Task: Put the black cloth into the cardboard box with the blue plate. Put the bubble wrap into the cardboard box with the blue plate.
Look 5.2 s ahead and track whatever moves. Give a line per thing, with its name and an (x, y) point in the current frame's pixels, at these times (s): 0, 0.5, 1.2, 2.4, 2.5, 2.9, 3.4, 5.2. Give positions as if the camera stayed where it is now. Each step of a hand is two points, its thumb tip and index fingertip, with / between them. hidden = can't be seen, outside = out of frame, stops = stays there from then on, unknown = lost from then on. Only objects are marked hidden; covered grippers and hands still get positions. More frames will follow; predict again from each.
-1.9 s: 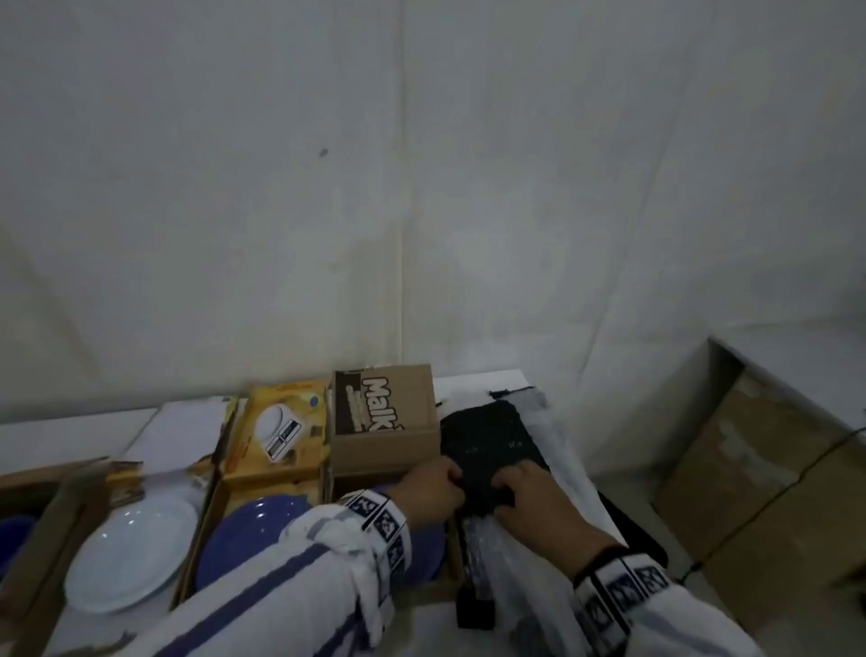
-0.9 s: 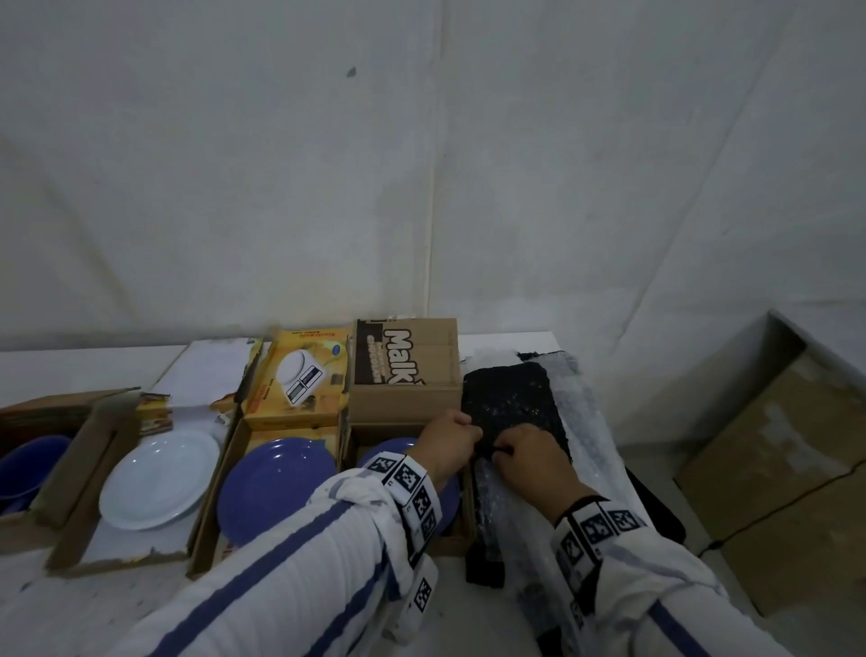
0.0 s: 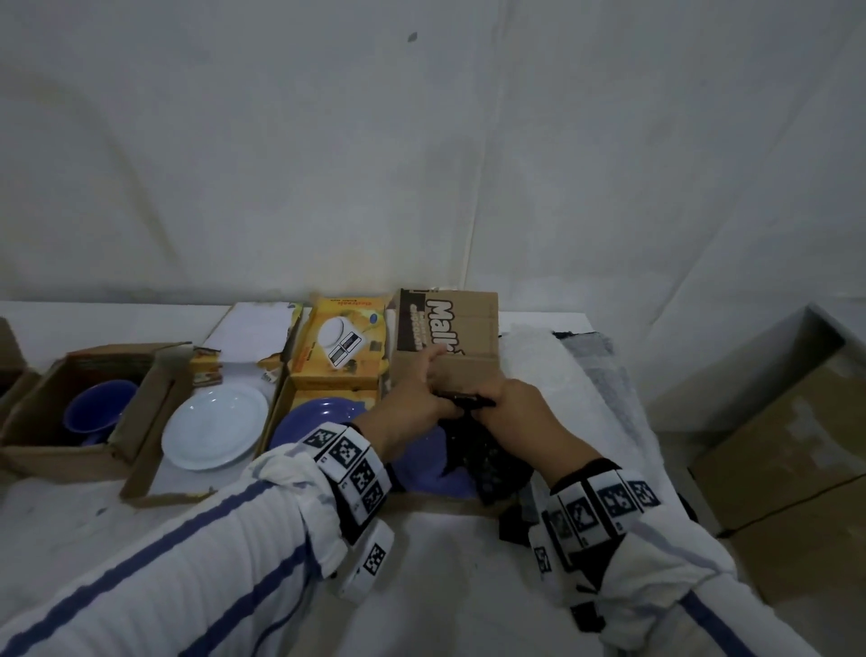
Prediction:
small black cloth: (482, 452) (443, 457) (453, 488) hidden hidden hidden (468, 480) (468, 480)
bubble wrap sheet: (555, 393) (555, 393) (555, 393) (545, 390) (542, 387) (481, 422) (395, 403) hidden
left hand: (461, 409)/(458, 359) (430, 446)/(451, 441) (416, 480)/(402, 444) (518, 405)/(519, 425) (521, 389)/(521, 418) (487, 380)/(499, 390) (396, 387)/(398, 391) (372, 434)/(378, 420)
right hand: (476, 406)/(454, 388) (468, 443)/(450, 431) (467, 486)/(489, 479) (535, 415)/(563, 422) (530, 410)/(553, 420) (498, 406)/(488, 370) (425, 400)/(411, 390) unknown

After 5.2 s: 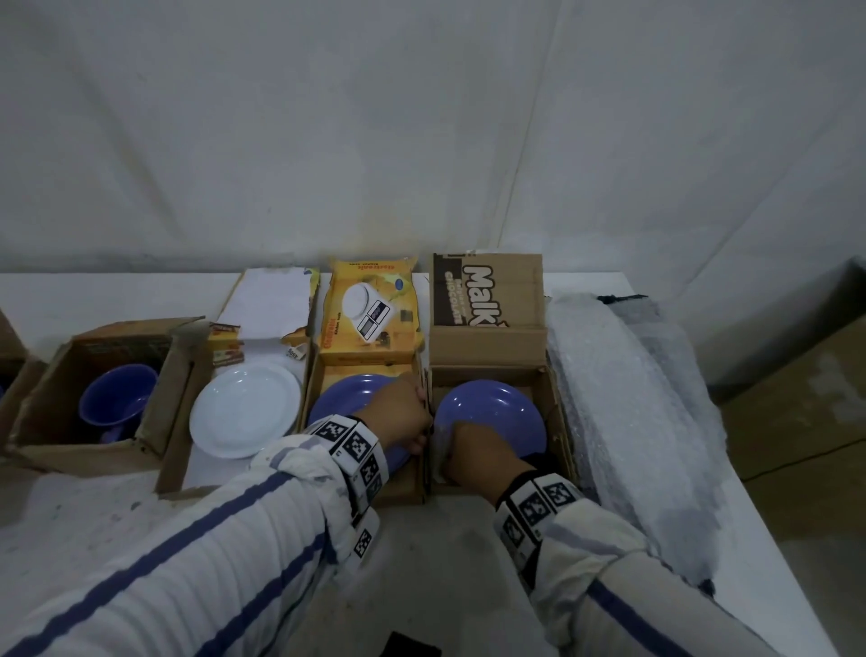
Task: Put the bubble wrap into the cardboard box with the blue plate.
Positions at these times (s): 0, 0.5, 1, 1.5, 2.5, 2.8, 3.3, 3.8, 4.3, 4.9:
bubble wrap sheet: (616, 406) (611, 371) (613, 423) (541, 400) (494, 360) (498, 367) (478, 376) (506, 381) (532, 385) (532, 385)
bubble wrap sheet: hidden hidden hidden (601, 359) (601, 359) (601, 359) (601, 359) (601, 359) (601, 359) (586, 417)
left hand: (420, 417)/(428, 403) (515, 401)/(528, 398) (556, 396)/(557, 341) (536, 386)/(528, 351) (491, 361)/(509, 358) (497, 360)/(498, 369) (471, 382)/(478, 365) (443, 393)/(456, 355) (465, 384)/(476, 368) (565, 404)/(570, 400)

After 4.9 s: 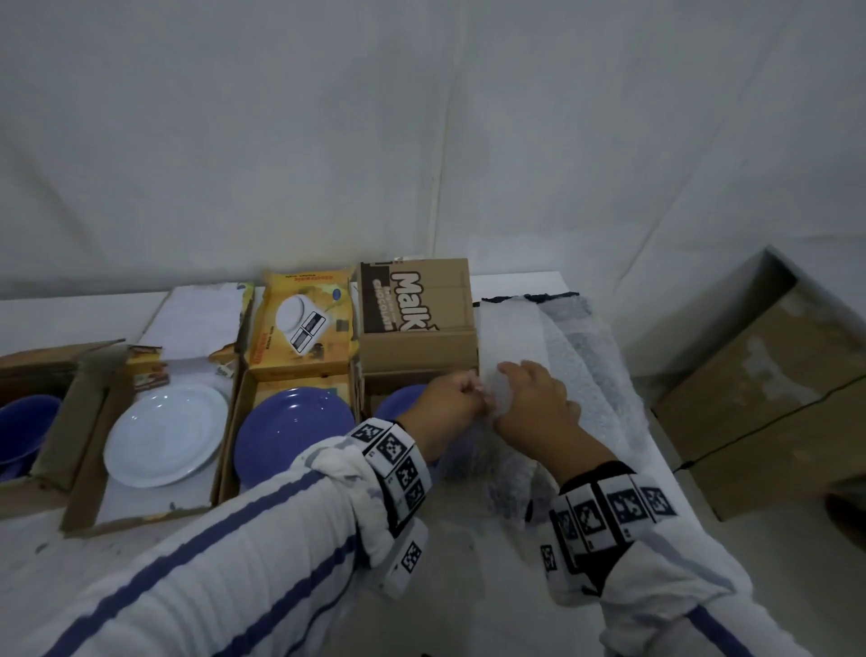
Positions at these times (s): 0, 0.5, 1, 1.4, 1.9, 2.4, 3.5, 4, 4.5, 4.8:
bubble wrap sheet: (498, 413) (391, 363) (343, 384) (371, 374) (364, 385) (366, 384) (380, 394) stops
bubble wrap sheet: (575, 366) (575, 366) (575, 366) (575, 366) (575, 366) (575, 366) (538, 368) (495, 416) (408, 415) (411, 378)
left hand: (489, 402)/(490, 398) (387, 353)/(386, 357) (358, 376)/(368, 366) (359, 397)/(357, 380) (364, 405)/(360, 370) (370, 398)/(364, 369) (472, 410)/(479, 407) (466, 382)/(478, 381) (436, 375)/(409, 297) (380, 391)/(380, 380)
right hand: (491, 405)/(500, 365) (423, 333)/(420, 336) (360, 386)/(365, 361) (393, 390)/(394, 380) (379, 423)/(386, 418) (379, 414)/(382, 402) (522, 437)/(528, 431) (497, 378)/(494, 384) (441, 356)/(446, 363) (466, 319)/(468, 330)

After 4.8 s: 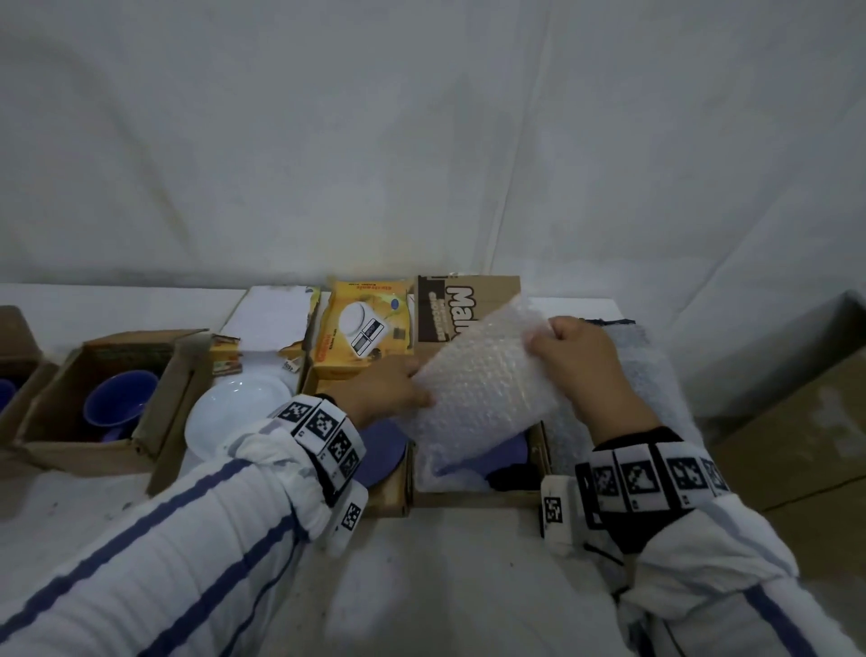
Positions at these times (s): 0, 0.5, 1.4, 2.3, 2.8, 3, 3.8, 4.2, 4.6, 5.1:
bubble wrap sheet: (480, 386) (469, 439) (471, 437) (490, 454) (490, 454) (490, 454) (490, 454) hidden hidden hidden
bubble wrap sheet: (647, 386) (647, 386) (647, 386) (636, 404) (484, 409) (463, 406) (468, 374) (473, 415) (465, 423) (460, 428)
left hand: (438, 398)/(438, 388) (450, 418)/(443, 377) (439, 466)/(446, 433) (530, 379)/(538, 416) (448, 350)/(461, 348) (424, 337)/(437, 332) (404, 370)/(407, 393) (418, 431)/(423, 400) (439, 463)/(443, 400) (448, 466)/(443, 404)
right hand: (529, 337)/(530, 347) (517, 416)/(519, 397) (506, 410)/(505, 402) (550, 398)/(552, 424) (530, 396)/(539, 418) (511, 399)/(516, 438) (537, 380)/(530, 365) (523, 431)/(524, 410) (491, 428)/(496, 408) (480, 415)/(489, 395)

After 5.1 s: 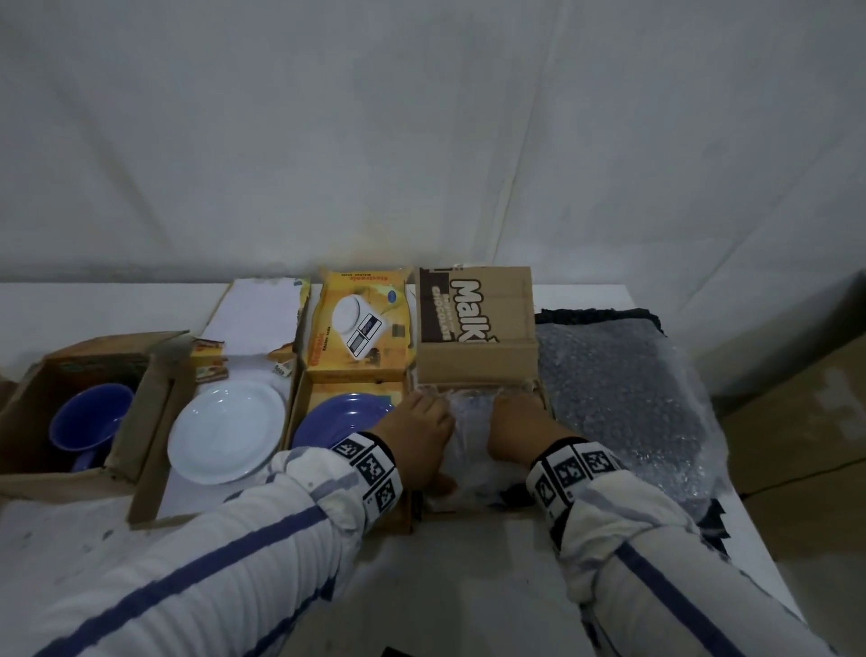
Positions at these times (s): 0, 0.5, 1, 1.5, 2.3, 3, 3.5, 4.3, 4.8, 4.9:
bubble wrap sheet: (471, 440) (499, 442) (512, 445) (508, 448) hidden hidden hidden hidden hidden hidden
bubble wrap sheet: (625, 406) (625, 406) (625, 406) (634, 404) (493, 424) (492, 424) (498, 431) (500, 437) (493, 439) (492, 440)
black textured cloth: hidden hidden hidden (585, 426) (514, 473) (524, 459) (542, 450) (621, 397) (640, 406) (640, 406)
left hand: (458, 478)/(449, 409) (471, 456)/(469, 414) (522, 447)/(519, 422) (564, 391)/(565, 412) (437, 384)/(433, 377) (419, 408)/(417, 368) (450, 419)/(466, 393) (429, 437)/(454, 412) (427, 424)/(445, 410) (425, 426)/(444, 410)
right hand: (490, 422)/(499, 398) (591, 468)/(589, 451) (586, 456)/(591, 437) (617, 396)/(616, 414) (549, 424)/(552, 413) (568, 422)/(578, 395) (604, 419)/(597, 412) (624, 431)/(655, 420) (580, 418)/(598, 400) (577, 416)/(592, 402)

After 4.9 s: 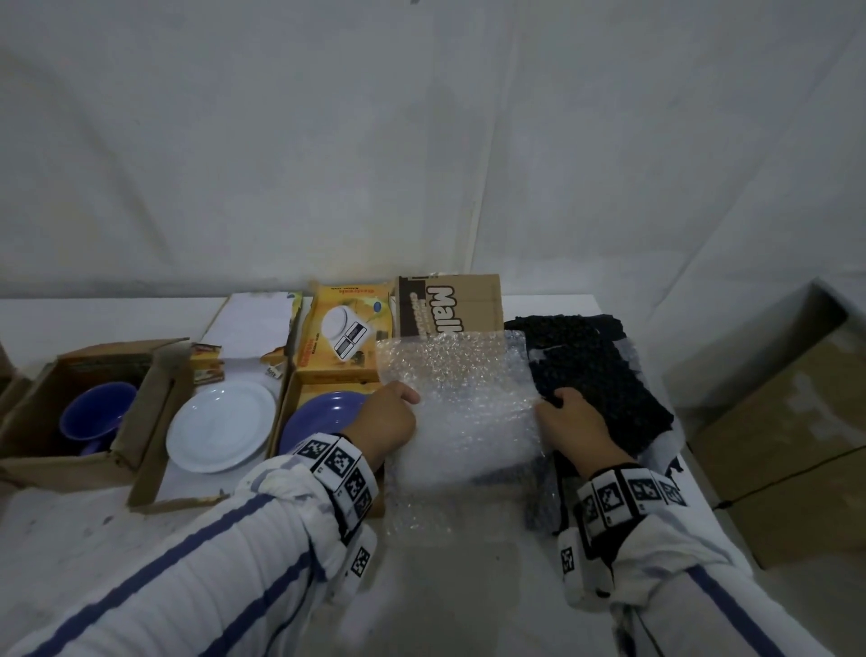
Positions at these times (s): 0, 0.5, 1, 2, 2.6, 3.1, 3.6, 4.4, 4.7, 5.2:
left hand: (402, 415)/(419, 400) (411, 410)/(424, 379) (410, 385)/(421, 351) (395, 385)/(388, 362) (428, 443)/(428, 397) (443, 468)/(426, 397) (447, 466)/(428, 398) (419, 475)/(432, 401) (447, 459)/(458, 391) (447, 478)/(453, 401)
right hand: (539, 403)/(555, 393) (523, 408)/(522, 368) (528, 384)/(515, 368) (522, 387)/(526, 353) (482, 413)/(486, 394) (475, 422)/(485, 395) (487, 432)/(476, 392) (490, 456)/(471, 407) (481, 413)/(482, 379) (473, 435)/(477, 395)

